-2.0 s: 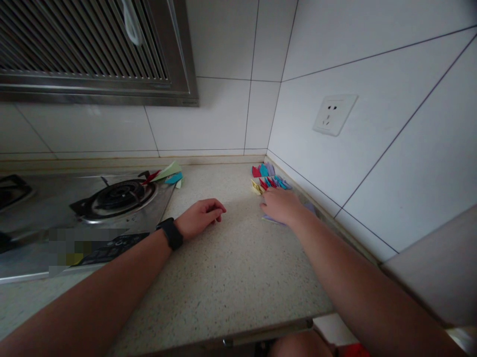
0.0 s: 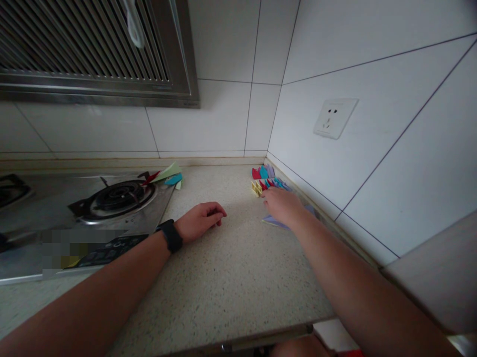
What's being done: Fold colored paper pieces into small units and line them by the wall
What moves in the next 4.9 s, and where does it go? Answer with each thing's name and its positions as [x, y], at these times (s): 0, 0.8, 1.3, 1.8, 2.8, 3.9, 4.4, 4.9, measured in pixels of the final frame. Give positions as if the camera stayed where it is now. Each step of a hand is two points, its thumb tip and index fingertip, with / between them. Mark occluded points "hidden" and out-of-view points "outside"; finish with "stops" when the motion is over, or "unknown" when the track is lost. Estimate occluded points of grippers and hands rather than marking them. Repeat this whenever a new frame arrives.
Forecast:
right hand: [266, 202]/[262, 199] [264, 204]/[265, 202] [265, 204]/[266, 201] [265, 203]/[264, 197] [256, 210]/[257, 201] stops

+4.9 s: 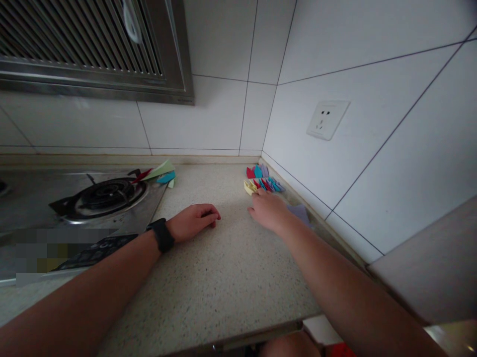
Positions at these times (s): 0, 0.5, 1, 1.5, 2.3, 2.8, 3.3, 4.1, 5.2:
blue folded paper: [166, 178] [166, 178] [166, 178] [166, 178] [166, 178] [166, 178] [179, 172] [226, 218] [213, 219]
left hand: [218, 216]/[219, 221] [219, 217]/[220, 222] [218, 218]/[220, 222] [219, 218]/[219, 223] [209, 215]/[210, 216] [169, 176]/[166, 175] [173, 180]/[168, 179] [214, 229]/[213, 232] [211, 223]/[215, 221]
right hand: [250, 207]/[254, 201] [247, 209]/[253, 202] [246, 208]/[252, 200] [228, 226]/[223, 216] [225, 230]/[219, 223] [226, 232]/[220, 225] [226, 234]/[222, 226] [231, 212]/[225, 200] [226, 222]/[223, 220]

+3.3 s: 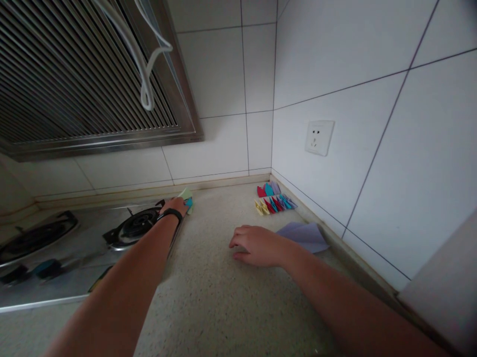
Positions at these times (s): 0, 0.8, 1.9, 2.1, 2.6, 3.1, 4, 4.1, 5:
blue folded paper: [189, 203] [220, 243] [211, 244] [211, 247] [216, 246] stops
left hand: [190, 207]/[186, 206] [224, 253]/[224, 255] [221, 246]/[225, 244] [221, 240]/[224, 242] [220, 248]/[226, 242] [223, 250]/[227, 246] [225, 246]/[226, 246] [225, 244]/[225, 246] [225, 240]/[226, 243]
right hand: [235, 258]/[232, 249] [238, 235]/[233, 223] [234, 245]/[231, 244] [234, 244]/[232, 246] [240, 244]/[237, 239] [238, 251]/[235, 244] [236, 244]/[235, 242] [235, 245]/[234, 241] [235, 240]/[235, 241]

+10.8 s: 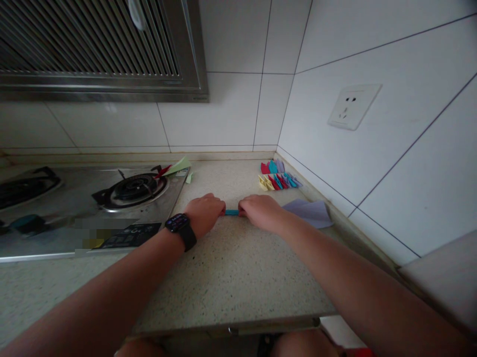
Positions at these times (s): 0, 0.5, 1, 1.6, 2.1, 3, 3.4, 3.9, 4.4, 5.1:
blue folded paper: [232, 212] [237, 210] [232, 199] [229, 200] [231, 203] stops
left hand: [222, 211]/[222, 215] [224, 209]/[224, 211] [221, 195]/[219, 180] [230, 201]/[229, 204] [230, 206]/[230, 209] stops
right hand: [241, 213]/[243, 215] [240, 205]/[238, 201] [237, 199]/[233, 195] [235, 200]/[234, 202] [235, 204]/[236, 206] [235, 207]/[232, 203] stops

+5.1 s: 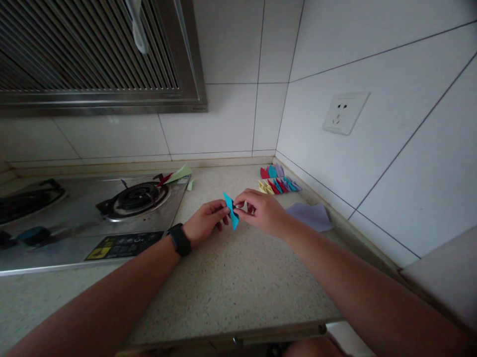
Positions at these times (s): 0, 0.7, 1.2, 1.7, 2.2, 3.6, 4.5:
blue folded paper: [232, 211] [228, 217] [229, 222] [227, 209] [222, 199] [229, 199] [253, 186]
left hand: [232, 209]/[231, 216] [234, 210]/[229, 219] [236, 212]/[232, 221] [228, 204]/[230, 211] [222, 198]/[220, 202] [215, 195]/[216, 201] [217, 199]/[221, 203]
right hand: [237, 212]/[235, 207] [235, 214]/[231, 211] [234, 214]/[232, 217] [239, 205]/[239, 203] [232, 221]/[233, 209] [245, 197]/[241, 196] [252, 208]/[252, 197]

